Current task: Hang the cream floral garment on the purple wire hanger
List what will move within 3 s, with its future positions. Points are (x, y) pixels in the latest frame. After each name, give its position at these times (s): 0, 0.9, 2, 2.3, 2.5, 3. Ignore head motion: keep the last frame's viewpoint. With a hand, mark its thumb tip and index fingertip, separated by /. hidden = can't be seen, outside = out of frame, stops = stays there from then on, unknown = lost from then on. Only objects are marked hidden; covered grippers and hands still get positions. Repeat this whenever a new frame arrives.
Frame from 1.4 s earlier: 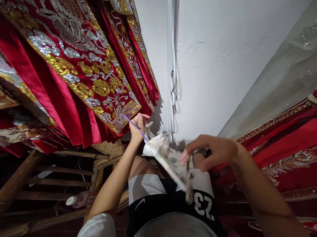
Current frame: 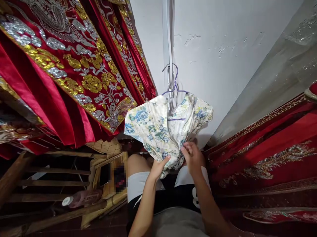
cream floral garment: (167, 134) (173, 132) (172, 122) (175, 127) (179, 137) (166, 159)
left hand: (170, 156)/(166, 147) (176, 153)/(177, 154) (138, 96)/(141, 97) (138, 130)/(136, 129) (148, 137)/(148, 137) (184, 148)/(187, 149)
right hand: (183, 146)/(184, 146) (177, 149)/(179, 156) (180, 122)/(182, 128) (182, 137)/(182, 144) (185, 148)/(186, 156) unknown

